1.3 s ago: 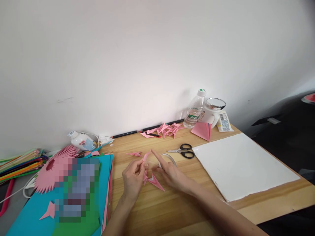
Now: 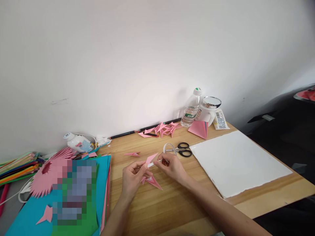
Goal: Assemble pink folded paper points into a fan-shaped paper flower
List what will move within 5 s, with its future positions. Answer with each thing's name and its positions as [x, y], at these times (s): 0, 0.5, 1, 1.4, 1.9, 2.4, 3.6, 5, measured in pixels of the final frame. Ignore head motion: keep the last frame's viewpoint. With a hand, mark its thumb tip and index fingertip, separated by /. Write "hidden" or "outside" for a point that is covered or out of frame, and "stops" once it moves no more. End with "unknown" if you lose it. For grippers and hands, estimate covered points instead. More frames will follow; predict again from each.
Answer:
white tape roll: [169, 151] [168, 155] [168, 156] [168, 154] [168, 154] [166, 157] [167, 154] [164, 157]
pink folded paper point: [151, 159] [150, 160] [150, 163] [147, 164] [146, 166] [146, 167] stops
right hand: [155, 161]/[158, 165] [153, 163]/[156, 168] [152, 164]/[156, 170] [152, 164]/[156, 168] [154, 164]/[155, 167] [154, 166]/[156, 171] [153, 165]/[152, 172] [154, 167]/[149, 170]

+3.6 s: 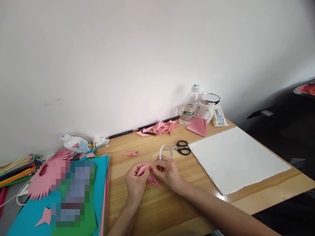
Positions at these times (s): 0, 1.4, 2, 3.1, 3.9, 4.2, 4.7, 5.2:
pink folded paper point: [144, 169] [143, 169] [141, 166] [144, 162] [149, 163] stops
left hand: [150, 167]/[148, 166] [147, 166]/[148, 168] [144, 164]/[146, 163] [148, 164]/[149, 170] [152, 169]/[153, 170] stops
right hand: [151, 165]/[151, 171] [153, 167]/[147, 169] [154, 162]/[152, 162] [153, 161]/[155, 161] [156, 166]/[159, 163] stops

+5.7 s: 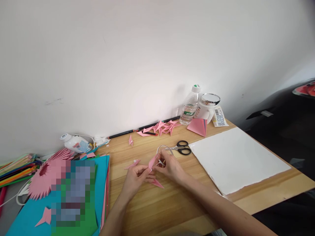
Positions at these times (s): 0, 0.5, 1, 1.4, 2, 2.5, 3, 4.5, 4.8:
pink folded paper point: [152, 163] [152, 163] [150, 165] [151, 166] [146, 168] [146, 168] [146, 168] [142, 166] [140, 165]
left hand: [155, 170]/[155, 173] [156, 171]/[155, 172] [154, 170]/[152, 179] [155, 171]/[153, 174] [153, 168]/[154, 165] [153, 166]/[153, 166] [152, 168]/[153, 165] [148, 164]/[146, 161] [146, 163]/[144, 162]
right hand: [156, 167]/[160, 162] [156, 169]/[159, 161] [156, 166]/[160, 161] [154, 168]/[159, 161] [153, 168]/[158, 162] [155, 166]/[151, 168] [155, 166]/[152, 167] [157, 156]/[159, 157] [158, 155]/[158, 155]

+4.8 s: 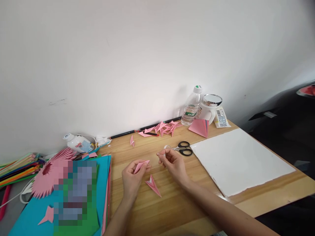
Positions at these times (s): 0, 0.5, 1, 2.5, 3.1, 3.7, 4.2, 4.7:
white tape roll: [167, 156] [169, 151] [163, 158] [156, 130] [165, 133] [153, 130] [154, 133] [179, 148]
pink folded paper point: [141, 165] [131, 158] [134, 158] [136, 158] hidden hidden hidden hidden
pink folded paper point: hidden hidden hidden [152, 140] [142, 161] stops
black pencil with red tip: [153, 134] [153, 134] [153, 134] [153, 134] [153, 134] [153, 134] [145, 133] [149, 131]
left hand: [148, 163]/[145, 162] [133, 157]/[132, 153] [130, 158]/[132, 154] [133, 163]/[139, 154] [140, 162]/[143, 152] [137, 162]/[140, 151] [135, 162]/[136, 149] [141, 161]/[142, 155]
right hand: [159, 155]/[160, 155] [162, 154]/[164, 141] [159, 158]/[155, 147] [155, 136]/[151, 136] [167, 137]/[164, 138] [150, 139]/[144, 138] [154, 140]/[150, 139] [170, 155]/[168, 155]

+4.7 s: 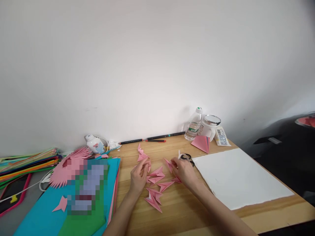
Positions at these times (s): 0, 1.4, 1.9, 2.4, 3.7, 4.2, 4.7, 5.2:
white tape roll: [183, 159] [160, 161] [162, 159] [158, 163] [163, 162] [162, 161] [161, 163] [160, 164]
pink folded paper point: [170, 165] [151, 180] [145, 165] [146, 165] [150, 169] [149, 169] [151, 171] [152, 175]
left hand: [148, 165]/[149, 161] [154, 175]/[154, 166] [146, 164]/[146, 164] [147, 165]/[145, 164] [152, 169]/[152, 166] [151, 167]/[151, 168] [151, 167]/[150, 169] [151, 168]/[149, 171]
right hand: [174, 165]/[172, 165] [155, 173]/[153, 175] [159, 166]/[157, 151] [155, 164]/[150, 166] [153, 166]/[155, 171] [152, 167]/[152, 171] [152, 168]/[147, 168] [151, 168]/[150, 168]

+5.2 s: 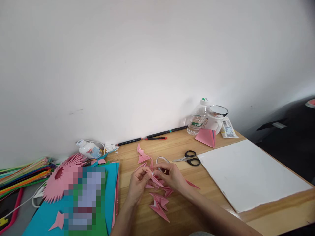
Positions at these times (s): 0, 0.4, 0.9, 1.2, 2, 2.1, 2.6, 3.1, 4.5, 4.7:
pink folded paper point: [155, 180] [155, 182] [150, 180] [151, 175] [151, 173] [151, 173] [150, 173] [151, 170] [149, 169] [139, 168]
left hand: [154, 173]/[152, 176] [154, 174]/[151, 173] [155, 174]/[154, 171] [155, 173]/[154, 170] [154, 174]/[155, 174] [153, 174]/[154, 174] [153, 173]/[155, 174] [152, 177]/[154, 177] [149, 170]/[147, 172] [141, 167]/[140, 168]
right hand: [154, 172]/[152, 171] [154, 173]/[156, 177] [155, 172]/[156, 175] [157, 172]/[154, 173] [157, 172]/[157, 174] [156, 172]/[156, 174] [157, 171]/[157, 174] [155, 173]/[156, 177] [161, 163]/[161, 156] [163, 165]/[159, 156]

